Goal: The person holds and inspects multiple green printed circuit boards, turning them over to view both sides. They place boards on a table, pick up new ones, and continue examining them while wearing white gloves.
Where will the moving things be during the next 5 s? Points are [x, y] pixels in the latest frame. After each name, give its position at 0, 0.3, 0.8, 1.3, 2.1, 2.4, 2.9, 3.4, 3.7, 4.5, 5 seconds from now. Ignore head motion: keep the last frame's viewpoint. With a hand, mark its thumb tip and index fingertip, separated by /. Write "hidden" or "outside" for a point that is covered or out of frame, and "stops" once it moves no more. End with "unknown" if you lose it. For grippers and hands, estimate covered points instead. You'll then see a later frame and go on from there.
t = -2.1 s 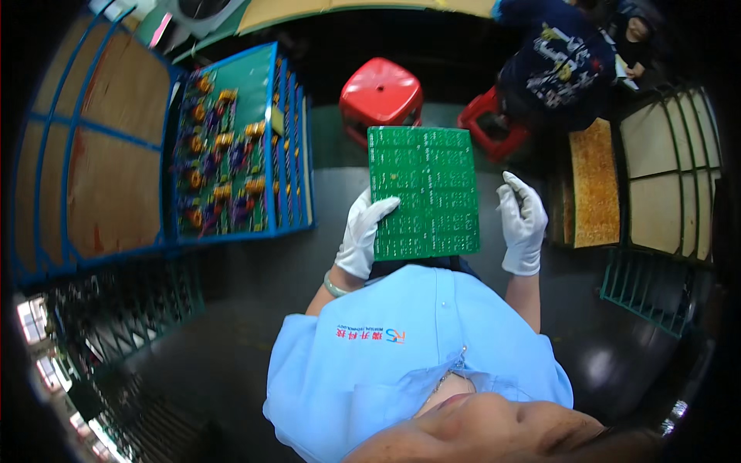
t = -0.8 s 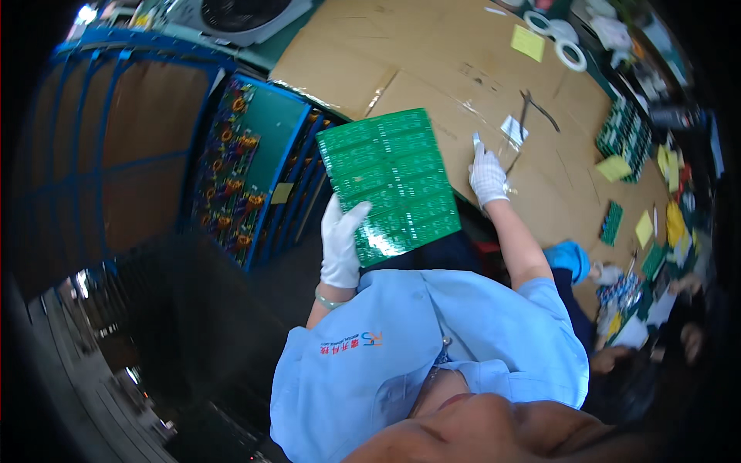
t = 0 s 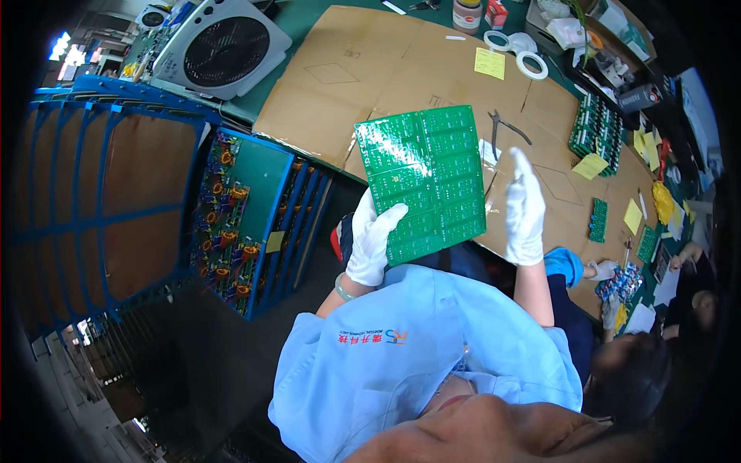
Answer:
green circuit board panel: [426, 183] [424, 177] [428, 190] [405, 197] [377, 206] [377, 202] [382, 193] [385, 198] [402, 181] [463, 187] [463, 182]
flat metal blade with white handle: [444, 176] [425, 192] [425, 210] [401, 216] [374, 232] [371, 229] [380, 221] [385, 225] [402, 212] [465, 203] [458, 201]
left hand: [404, 206]/[401, 178] [403, 211]/[396, 182] [403, 228]/[398, 195] [387, 236]/[380, 201] [370, 239]/[362, 210] [376, 237]/[358, 205] [379, 231]/[363, 197] [382, 232]/[368, 199] [398, 218]/[386, 184] [450, 212]/[448, 183] [451, 207]/[449, 177]
right hand: [510, 179]/[515, 152] [439, 204]/[433, 176] [451, 229]/[437, 198] [426, 229]/[410, 205] [386, 239]/[374, 210] [383, 241]/[368, 210] [388, 229]/[374, 206] [390, 236]/[381, 204] [406, 223]/[399, 193] [465, 218]/[466, 185] [459, 215]/[464, 181]

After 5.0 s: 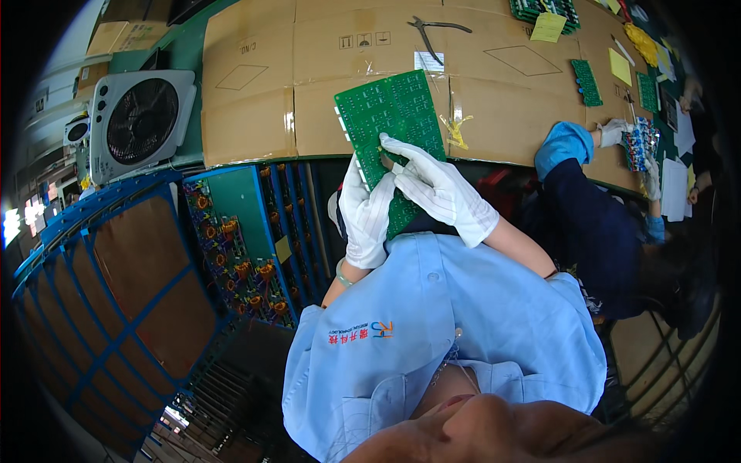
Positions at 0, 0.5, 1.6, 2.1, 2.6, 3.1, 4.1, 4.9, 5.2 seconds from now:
green circuit board panel: [391, 141] [388, 142] [379, 165] [380, 162] [386, 158] [381, 158] [390, 165] stops
flat metal blade with white handle: [395, 167] [394, 166] hidden hidden [474, 141] [482, 145] [491, 166] [488, 161] [493, 157]
left hand: [391, 176]/[375, 144] [390, 176]/[370, 142] [345, 204]/[345, 176] [347, 206]/[341, 180] [352, 201]/[345, 174] [350, 201]/[337, 169] [345, 201]/[347, 176] [327, 194]/[350, 169] [353, 199]/[335, 178]
right hand: [403, 180]/[389, 142] [402, 179]/[389, 142] [466, 151]/[455, 134] [473, 156]/[463, 136] [473, 152]/[477, 145] [473, 154]/[454, 137] [477, 180]/[457, 156] [475, 173]/[457, 153] [480, 170]/[463, 151]

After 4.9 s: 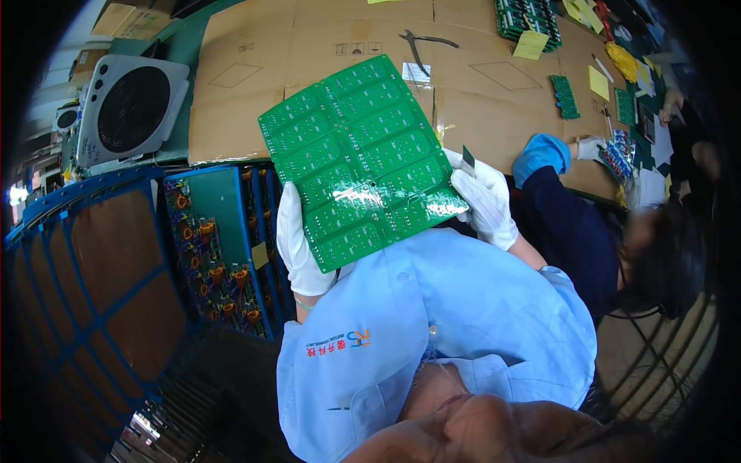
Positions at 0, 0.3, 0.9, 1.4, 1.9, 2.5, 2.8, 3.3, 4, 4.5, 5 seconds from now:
green circuit board panel: [360, 162] [357, 158] [361, 161] [358, 173] [360, 174] [358, 176] [353, 177] [349, 181] [341, 178] stops
flat metal blade with white handle: [468, 163] [474, 159] [474, 153] [464, 161] [465, 159] [465, 161] [466, 167] [461, 171] [473, 197] stops
left hand: [285, 191]/[314, 167] [313, 198]/[297, 176] [267, 208]/[299, 171] [325, 218]/[295, 193] [330, 216]/[328, 196] [328, 220]/[302, 192] [280, 218]/[302, 186] [276, 223]/[298, 198] [274, 223]/[296, 201] [269, 233]/[285, 195] [278, 239]/[283, 194]
right hand: [453, 175]/[434, 154] [459, 173]/[441, 153] [459, 167]/[438, 150] [447, 174]/[429, 160] [452, 173]/[432, 160] [450, 174]/[432, 161] [447, 179]/[430, 161] [442, 186]/[427, 166] [446, 202]/[430, 170] stops

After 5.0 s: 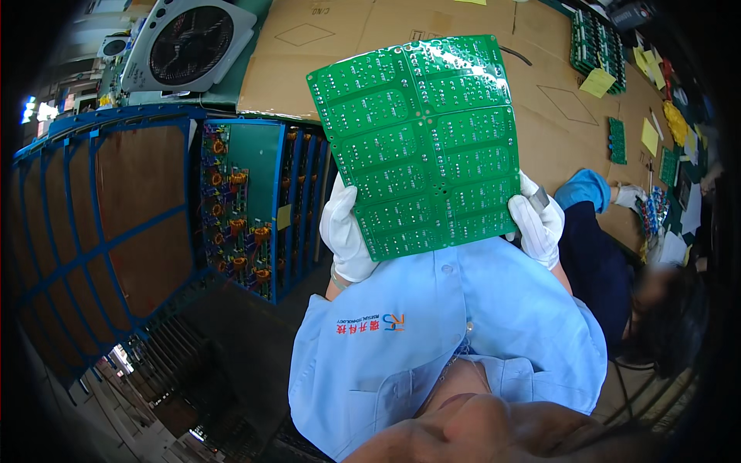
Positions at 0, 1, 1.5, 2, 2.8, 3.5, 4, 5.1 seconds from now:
green circuit board panel: [428, 150] [433, 161] [432, 154] [430, 157] [417, 161] [422, 167] [417, 167] [411, 158]
flat metal blade with white handle: [538, 203] [543, 220] [539, 213] [536, 190] [500, 163] [518, 171] [516, 171] [532, 191]
left hand: [350, 193]/[362, 151] [357, 181]/[388, 159] [360, 172]/[391, 152] [355, 177]/[384, 157] [367, 185]/[371, 142] [372, 212]/[371, 152] [366, 223]/[365, 158] [336, 216]/[350, 164]
right hand: [514, 199]/[504, 167] [516, 224]/[514, 181] [514, 226]/[514, 176] [515, 196]/[502, 168] [490, 173]/[475, 163] [508, 181]/[492, 162] [504, 179]/[489, 159] [513, 190]/[507, 156]

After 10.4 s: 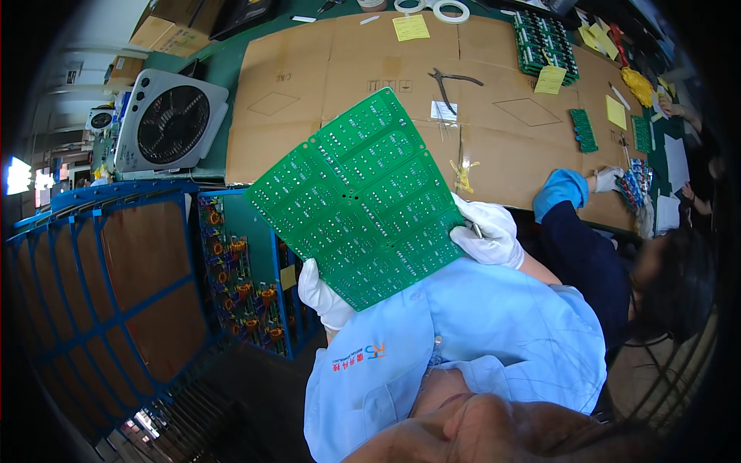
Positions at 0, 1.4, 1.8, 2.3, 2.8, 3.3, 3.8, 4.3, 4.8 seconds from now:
green circuit board panel: [365, 208] [434, 123] [502, 130] [502, 132] [464, 102] [466, 91] [477, 93] [516, 32] [595, 25]
flat metal blade with white handle: [475, 229] [509, 151] stops
yellow paper tag with tie: [550, 80] [550, 80] [550, 80] [550, 80] [550, 80] [560, 73] [573, 31] [546, 117] [540, 119]
left hand: [305, 260]/[317, 228] [450, 175]/[436, 145] [504, 172]/[494, 124] [470, 143]/[466, 124] [442, 105]/[438, 93] [447, 92]/[443, 85] [458, 92]/[454, 85] [506, 31]/[498, 29] [587, 18]/[582, 14]
right hand: [450, 233]/[450, 193] [463, 172]/[464, 134] [517, 155]/[504, 139] [540, 138]/[511, 131] [566, 75]/[571, 74] [580, 56]/[576, 60] [597, 25]/[590, 23] [568, 108]/[567, 107] [566, 114]/[564, 111]

